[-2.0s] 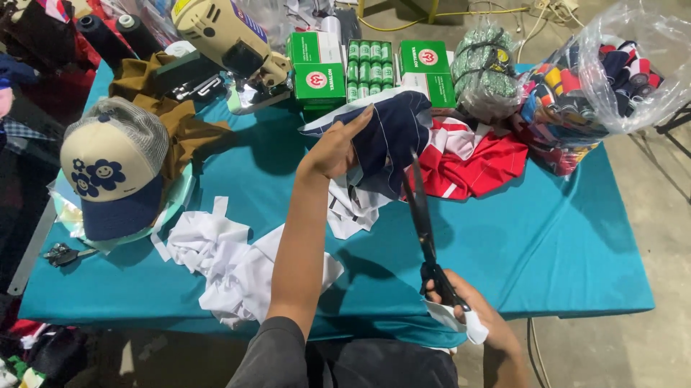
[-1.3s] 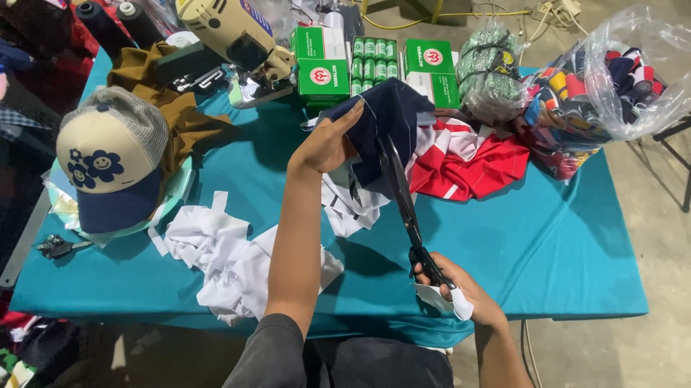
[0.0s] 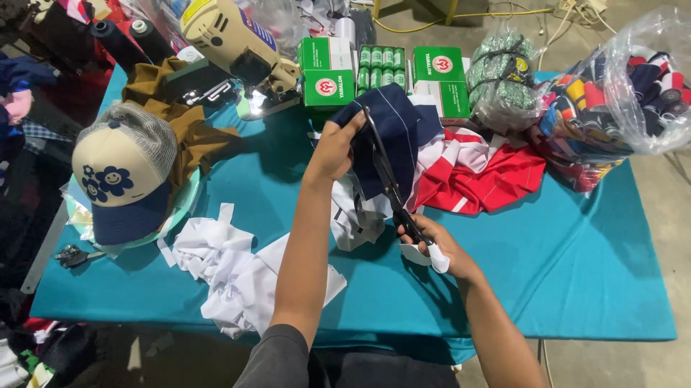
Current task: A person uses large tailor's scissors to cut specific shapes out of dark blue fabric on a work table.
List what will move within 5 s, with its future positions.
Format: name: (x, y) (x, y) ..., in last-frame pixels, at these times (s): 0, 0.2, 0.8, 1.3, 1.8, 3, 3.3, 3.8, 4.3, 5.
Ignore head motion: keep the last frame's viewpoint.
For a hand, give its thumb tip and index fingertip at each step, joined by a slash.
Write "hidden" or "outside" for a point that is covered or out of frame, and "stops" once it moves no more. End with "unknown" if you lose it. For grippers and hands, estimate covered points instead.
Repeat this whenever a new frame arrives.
large black tailor's scissors: (393, 192) (396, 190) stops
left hand: (367, 116)/(372, 118) (360, 145)/(365, 137) (364, 140)/(379, 128) (364, 144)/(376, 135) (353, 106)/(360, 118) (352, 102)/(345, 106) (351, 103)/(340, 106) (354, 103)/(356, 109) (360, 105)/(348, 128) (360, 106)/(355, 121)

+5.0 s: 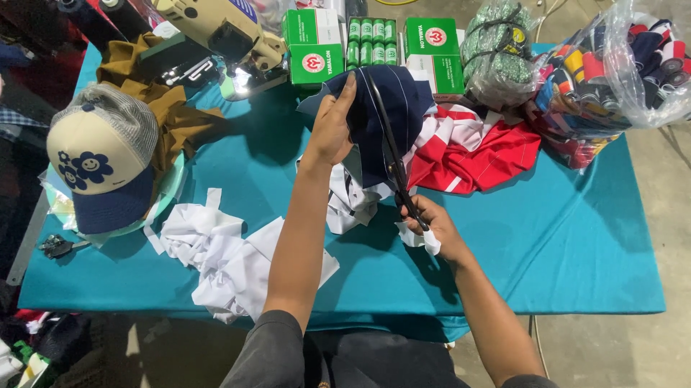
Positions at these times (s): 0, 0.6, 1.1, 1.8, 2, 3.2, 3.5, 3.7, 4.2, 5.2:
large black tailor's scissors: (395, 170) (397, 170) (397, 171) (455, 222) (452, 228) (411, 192) (403, 169) (401, 163) stops
dark blue pinstriped fabric: (380, 119) (381, 119) (381, 119) (383, 119) (388, 126) (389, 126) (385, 121) (387, 118) (394, 119) (395, 118)
left hand: (350, 83)/(345, 100) (350, 80)/(335, 108) (351, 79)/(336, 108) (352, 114)/(360, 76) (376, 96)/(381, 89) (374, 96)/(390, 97) (389, 98)/(395, 92) (393, 95)/(400, 92) (385, 101)/(398, 118) (383, 88)/(398, 91)
right hand: (406, 221)/(402, 215) (407, 221)/(405, 216) (405, 220)/(405, 217) (482, 285)/(452, 277) (484, 294)/(446, 276) (417, 259)/(404, 239) (406, 234)/(397, 218) (408, 222)/(395, 209) (410, 220)/(388, 207) (417, 228)/(393, 209)

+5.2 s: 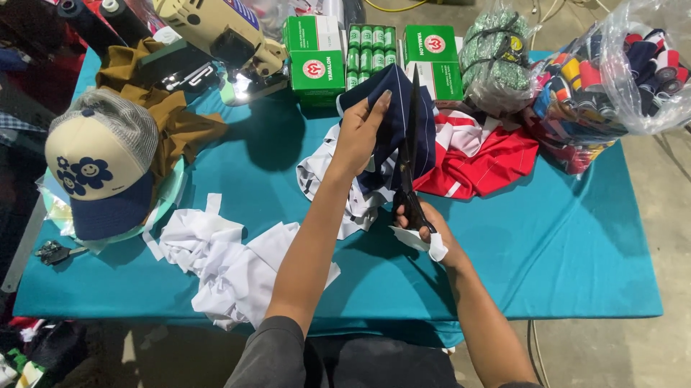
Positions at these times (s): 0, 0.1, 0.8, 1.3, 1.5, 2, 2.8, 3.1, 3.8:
large black tailor's scissors: (406, 168) (406, 167) (405, 166) (404, 166) (404, 166) (403, 166) (403, 167) (411, 183) (401, 220)
dark blue pinstriped fabric: (396, 124) (396, 123) (396, 122) (396, 122) (396, 122) (396, 122) (397, 126) (393, 130) (364, 128)
left hand: (384, 94)/(399, 97) (384, 99)/(398, 96) (377, 102)/(393, 100) (379, 95)/(397, 102) (378, 95)/(395, 103) (375, 104)/(389, 111) (380, 92)/(393, 107) (370, 88)/(384, 95) (344, 85)/(337, 72)
right hand: (419, 234)/(394, 214) (418, 230)/(396, 214) (411, 220)/(397, 213) (404, 218)/(397, 214) (403, 217)/(396, 215) (403, 217)/(396, 216) (400, 216)/(398, 218) (422, 236)/(413, 231) (448, 254)/(445, 224)

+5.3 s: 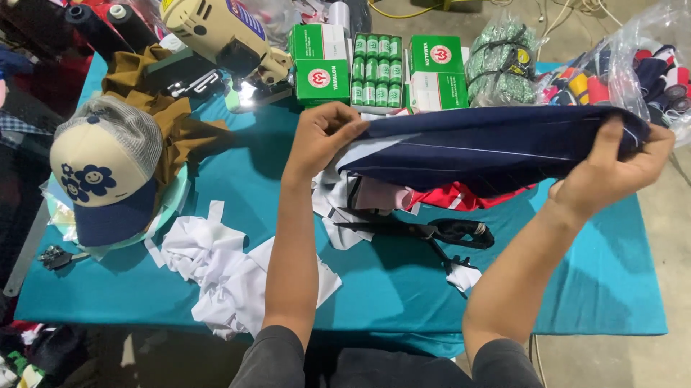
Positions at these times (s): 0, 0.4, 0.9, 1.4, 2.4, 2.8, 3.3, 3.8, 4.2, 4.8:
large black tailor's scissors: (419, 230) (419, 230) (419, 230) (419, 230) (419, 230) (419, 230) (419, 230) (420, 231) (425, 231) (448, 272)
dark blue pinstriped fabric: (480, 148) (476, 155) (426, 192) (420, 170) (387, 154) (399, 166) (382, 146) (379, 150) (376, 146) (373, 149)
left hand: (367, 123)/(361, 129) (357, 111)/(353, 128) (444, 180)/(440, 160) (399, 180)/(405, 149) (346, 102)/(379, 96) (367, 137)/(364, 141) (347, 124)/(342, 127) (337, 120)/(341, 112) (336, 117)/(334, 119) (345, 114)/(347, 101)
right hand: (619, 119)/(629, 129) (628, 114)/(636, 125) (445, 162)/(456, 141) (483, 156)/(477, 131) (412, 195)/(402, 182) (487, 126)/(488, 115) (455, 158)/(449, 143) (462, 270)/(457, 236) (457, 266)/(454, 237) (496, 311)/(477, 301)

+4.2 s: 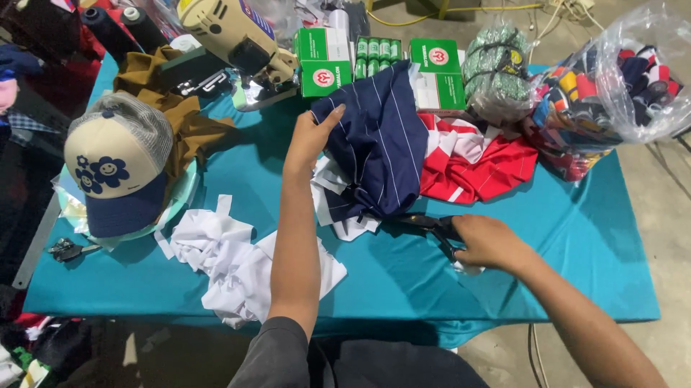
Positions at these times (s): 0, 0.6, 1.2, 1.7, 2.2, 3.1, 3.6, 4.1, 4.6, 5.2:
large black tailor's scissors: (425, 223) (449, 260) (428, 241) (412, 195) (391, 173) stops
left hand: (339, 114)/(338, 117) (350, 109)/(351, 98) (395, 156)/(390, 121) (397, 169)/(393, 104) (363, 96)/(371, 119) (347, 90)/(364, 98) (343, 89)/(360, 95) stops
right hand: (457, 256)/(454, 229) (495, 294)/(476, 288) (463, 301)/(432, 266) (415, 237)/(403, 223) (392, 229)/(387, 216) (397, 232)/(383, 222) (390, 231)/(385, 223) (391, 228)/(386, 218) (386, 225)/(386, 217) (384, 226)/(386, 220)

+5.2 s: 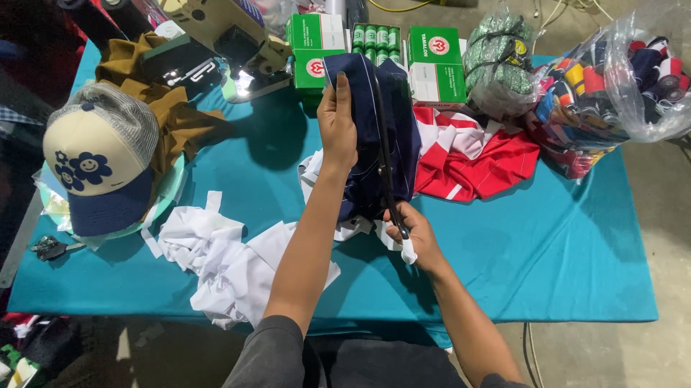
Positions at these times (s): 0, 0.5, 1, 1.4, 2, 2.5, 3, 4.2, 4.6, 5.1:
large black tailor's scissors: (385, 170) (386, 170) (387, 170) (387, 170) (389, 170) (396, 199) (453, 238) (402, 198) (403, 185) (403, 184)
dark blue pinstriped fabric: (379, 135) (380, 134) (380, 134) (381, 134) (381, 135) (380, 140) (392, 150) (398, 147) stops
left hand: (336, 84)/(353, 91) (338, 81)/(357, 78) (337, 78)/(356, 84) (339, 78)/(357, 89) (343, 85)/(359, 91) (338, 77)/(354, 89) (399, 105)/(393, 118) (389, 106)/(405, 110) (392, 102)/(412, 100) (397, 99)/(403, 97)
right hand: (380, 225)/(383, 218) (382, 225)/(385, 219) (382, 224)/(385, 220) (381, 225)/(385, 221) (381, 222)/(387, 222) (406, 251)/(394, 244) (470, 301)/(434, 280) (398, 255)/(384, 239) (396, 239)/(387, 225) (395, 244)/(386, 232)

